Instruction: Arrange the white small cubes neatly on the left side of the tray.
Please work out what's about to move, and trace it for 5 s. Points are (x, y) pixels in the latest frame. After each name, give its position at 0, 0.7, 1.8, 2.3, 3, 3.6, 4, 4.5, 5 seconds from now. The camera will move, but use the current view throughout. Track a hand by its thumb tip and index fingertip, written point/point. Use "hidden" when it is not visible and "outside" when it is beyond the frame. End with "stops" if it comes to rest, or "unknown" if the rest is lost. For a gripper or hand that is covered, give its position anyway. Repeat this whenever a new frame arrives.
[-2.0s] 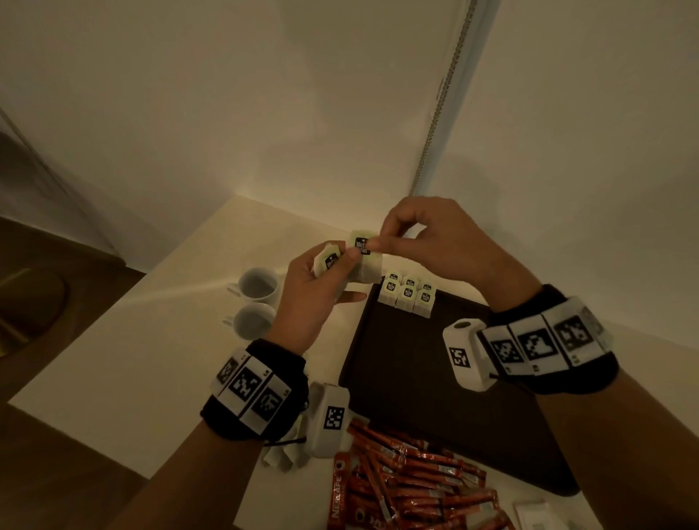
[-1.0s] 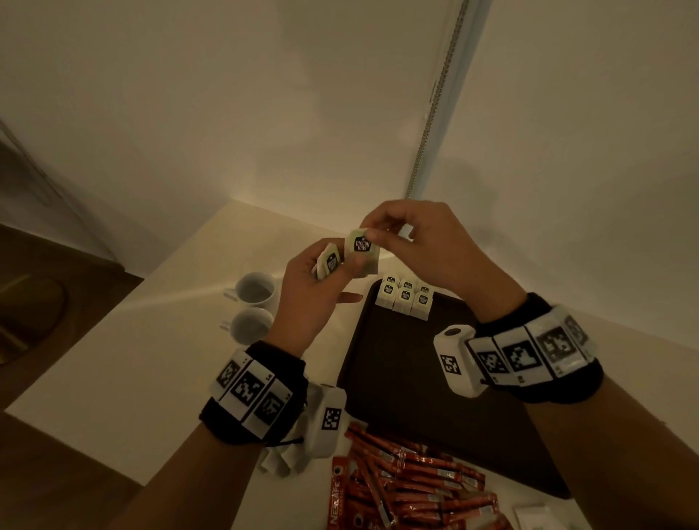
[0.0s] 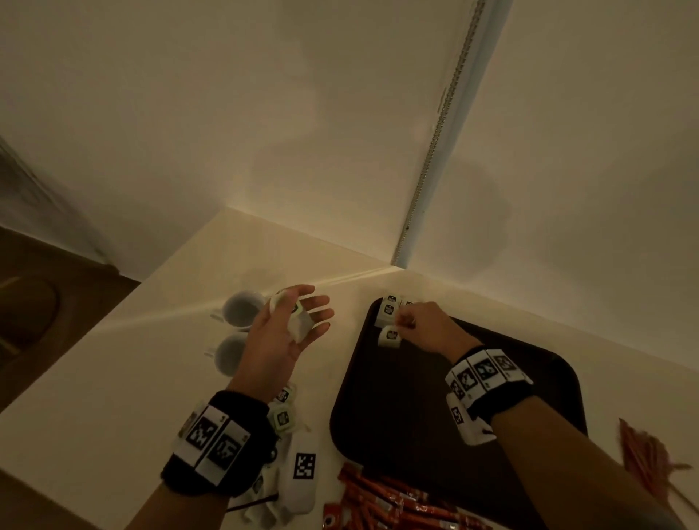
white tea bag with dark label: (295, 317) (297, 313) (352, 272) (354, 262) (377, 270) (403, 340) (403, 332) stops
white tea bag with dark label: hidden hidden (323, 297) (320, 295) (294, 295) (291, 300) (298, 300) (345, 294) (373, 252)
left hand: (297, 289)/(314, 288) (281, 283)/(319, 291) (337, 269)/(361, 272) (346, 282)/(352, 270) (302, 260)/(323, 260) (278, 265)/(309, 272) (267, 267)/(322, 273) (312, 249)/(375, 269) (380, 272)/(387, 259)
right hand: (396, 327)/(395, 328) (390, 315)/(391, 317) (334, 242)/(337, 237) (347, 232)/(340, 219) (388, 252)/(387, 248) (411, 331)/(411, 329) (411, 323)/(412, 321) (341, 286)/(341, 271) (350, 209)/(348, 202)

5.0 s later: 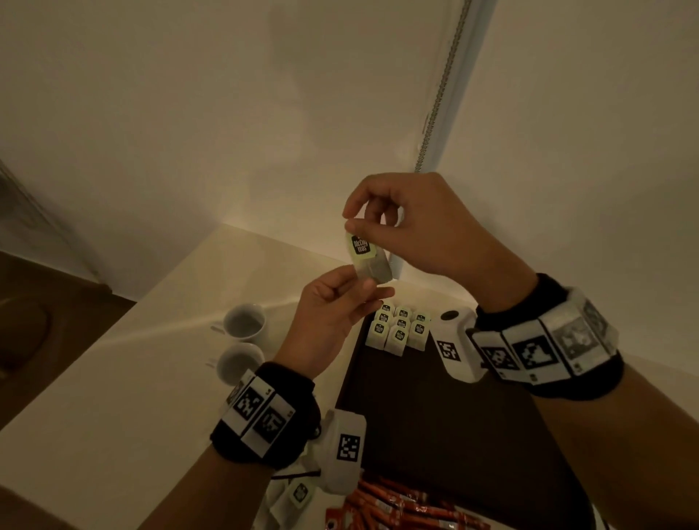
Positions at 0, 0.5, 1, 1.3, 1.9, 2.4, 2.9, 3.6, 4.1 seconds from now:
white tea bag with dark label: (369, 257) (359, 253) (358, 260) (371, 261) (416, 331) (416, 351) stops
left hand: (376, 277)/(381, 265) (360, 266)/(364, 248) (364, 269)/(370, 257) (365, 282)/(376, 270) (316, 351)/(311, 341) (193, 466)/(205, 464) (175, 489)/(188, 489) (148, 529)/(165, 518) (250, 338)/(296, 359)
right hand: (347, 220)/(346, 214) (349, 214)/(336, 216) (359, 241)/(363, 238) (374, 240)/(378, 241) (420, 319)/(416, 315) (425, 344)/(425, 341) (404, 330)/(407, 326) (271, 441)/(265, 419) (286, 384)/(277, 370)

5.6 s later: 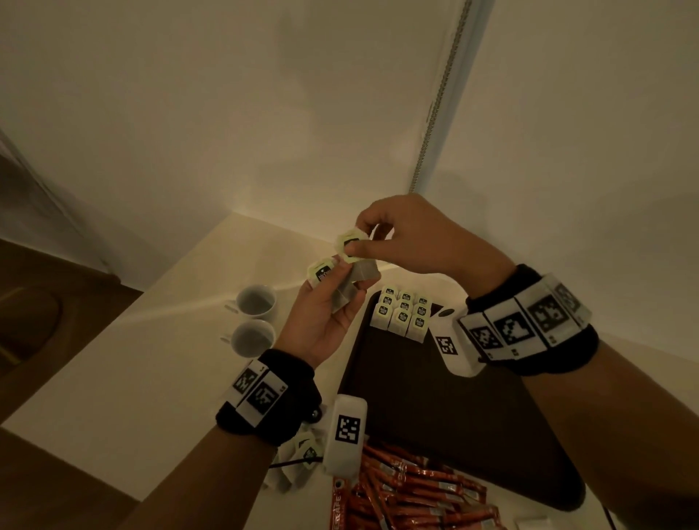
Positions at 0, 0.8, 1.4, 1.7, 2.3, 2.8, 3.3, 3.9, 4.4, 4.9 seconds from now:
white tea bag with dark label: (358, 254) (358, 238) (367, 247) (384, 277) (382, 322) stops
white tea bag with dark label: (325, 278) (335, 275) (337, 278) (318, 286) (305, 280) (325, 288) (356, 241) (355, 230) (360, 232) (396, 324)
white tea bag with dark label: hidden hidden hidden hidden hidden hidden (325, 271) (335, 266) (337, 269) (310, 283)
left hand: (342, 258)/(354, 250) (359, 258)/(367, 250) (365, 266)/(365, 262) (308, 253)/(332, 264) (279, 251)/(320, 262) (297, 257)/(347, 276) (346, 257)/(353, 248) (359, 251)/(366, 242) (357, 251)/(367, 247) (297, 250)/(335, 256)
right hand: (341, 245)/(357, 246) (353, 223)/(352, 213) (367, 227)/(365, 227) (392, 268)/(387, 264) (386, 315)/(389, 314) (347, 270)/(347, 258) (354, 225)/(349, 225) (344, 204)/(347, 208) (351, 205)/(355, 211) (397, 313)/(394, 310)

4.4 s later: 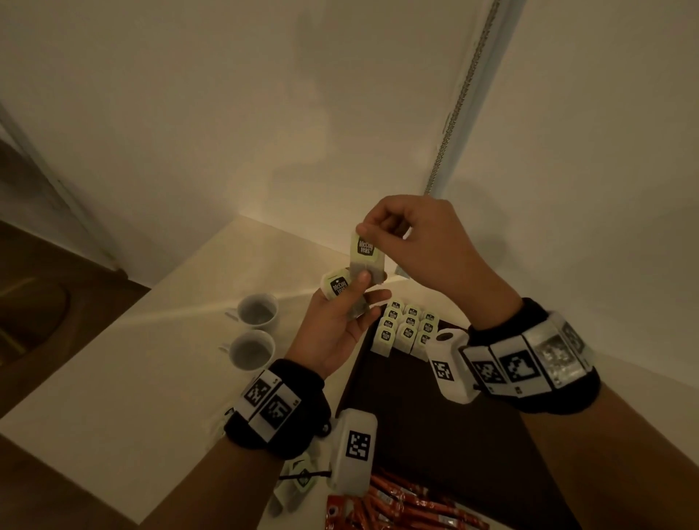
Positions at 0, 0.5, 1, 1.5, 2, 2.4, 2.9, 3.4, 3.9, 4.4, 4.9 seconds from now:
white tea bag with dark label: (367, 257) (400, 345) stops
white tea bag with dark label: (341, 290) (315, 299) (318, 302) (346, 304) (370, 249) (373, 260) (377, 266) (422, 323) (424, 363) (420, 363) (420, 359)
left hand: (364, 272)/(375, 267) (300, 265)/(340, 273) (305, 271)/(340, 280) (314, 260)/(366, 277) (378, 272)/(380, 256) (383, 279)/(399, 274) (374, 286)/(391, 279) (316, 365)/(315, 358) (172, 500)/(181, 490) (173, 525)/(183, 516) (223, 435)/(220, 427)
right hand: (359, 223)/(363, 230) (403, 331)/(400, 329) (410, 340)/(412, 338) (365, 280)/(362, 275) (367, 222)/(368, 227) (367, 224)/(361, 224) (374, 232)/(366, 230) (425, 307)/(421, 307) (434, 352)/(431, 351) (402, 333)/(402, 331) (284, 389)/(290, 374)

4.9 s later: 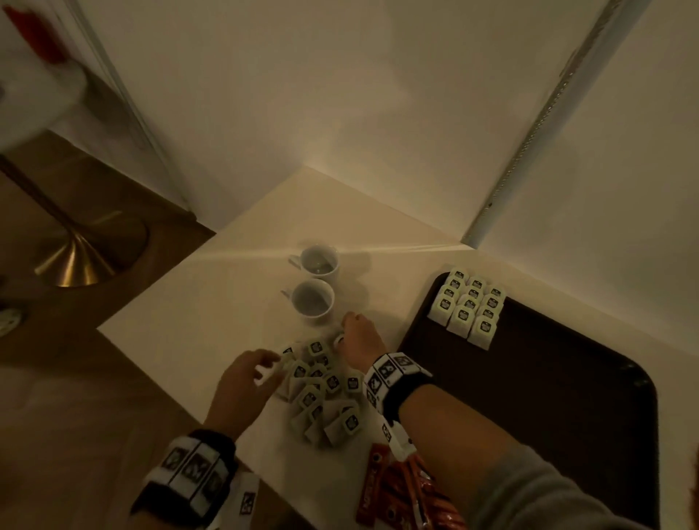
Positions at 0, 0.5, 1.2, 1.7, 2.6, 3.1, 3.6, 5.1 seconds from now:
white tea bag with dark label: (340, 341) (358, 374) (351, 346) (397, 286) (431, 249) (439, 236) (444, 227) (439, 326)
white tea bag with dark label: hidden hidden hidden hidden (412, 295) (423, 285) (419, 273) (398, 258)
left hand: (283, 370)/(280, 363) (312, 343)/(310, 338) (317, 313)/(328, 314) (373, 247)/(426, 284) (419, 256)/(436, 265) (426, 252)/(442, 262) (434, 251)/(438, 250) (389, 236)/(401, 235)
right hand: (338, 339)/(344, 326) (357, 390)/(349, 369) (351, 355)/(350, 336) (391, 296)/(393, 270) (422, 220)/(448, 235) (425, 209)/(449, 234) (429, 205)/(435, 209) (443, 317)/(443, 315)

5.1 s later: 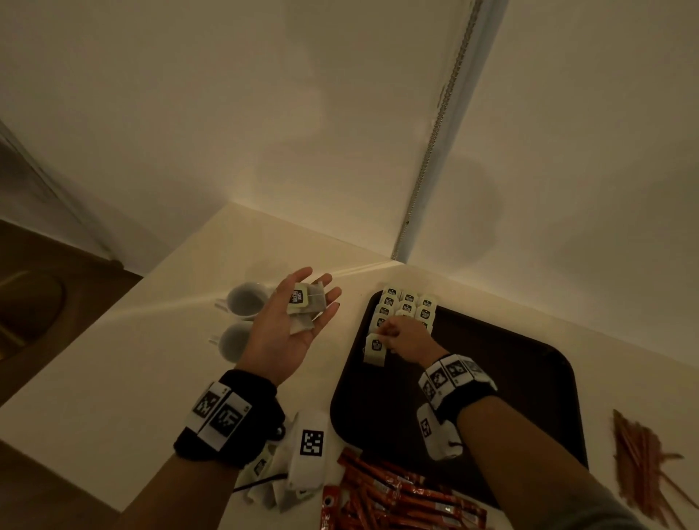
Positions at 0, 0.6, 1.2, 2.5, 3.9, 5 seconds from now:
white tea bag with dark label: (306, 297) (318, 303) (347, 264) (345, 245) (395, 349) (395, 349)
white tea bag with dark label: (300, 320) (307, 324) (312, 285) (312, 282) (316, 312) (341, 274)
left hand: (301, 273)/(316, 269) (289, 272)/(336, 283) (347, 279)/(347, 265) (341, 264)/(344, 250) (280, 263)/(334, 272) (349, 298)/(366, 276)
right hand: (378, 338)/(379, 335) (356, 281)/(356, 273) (354, 241)/(354, 239) (358, 214)/(351, 217) (352, 283)/(350, 278) (328, 231)/(343, 240)

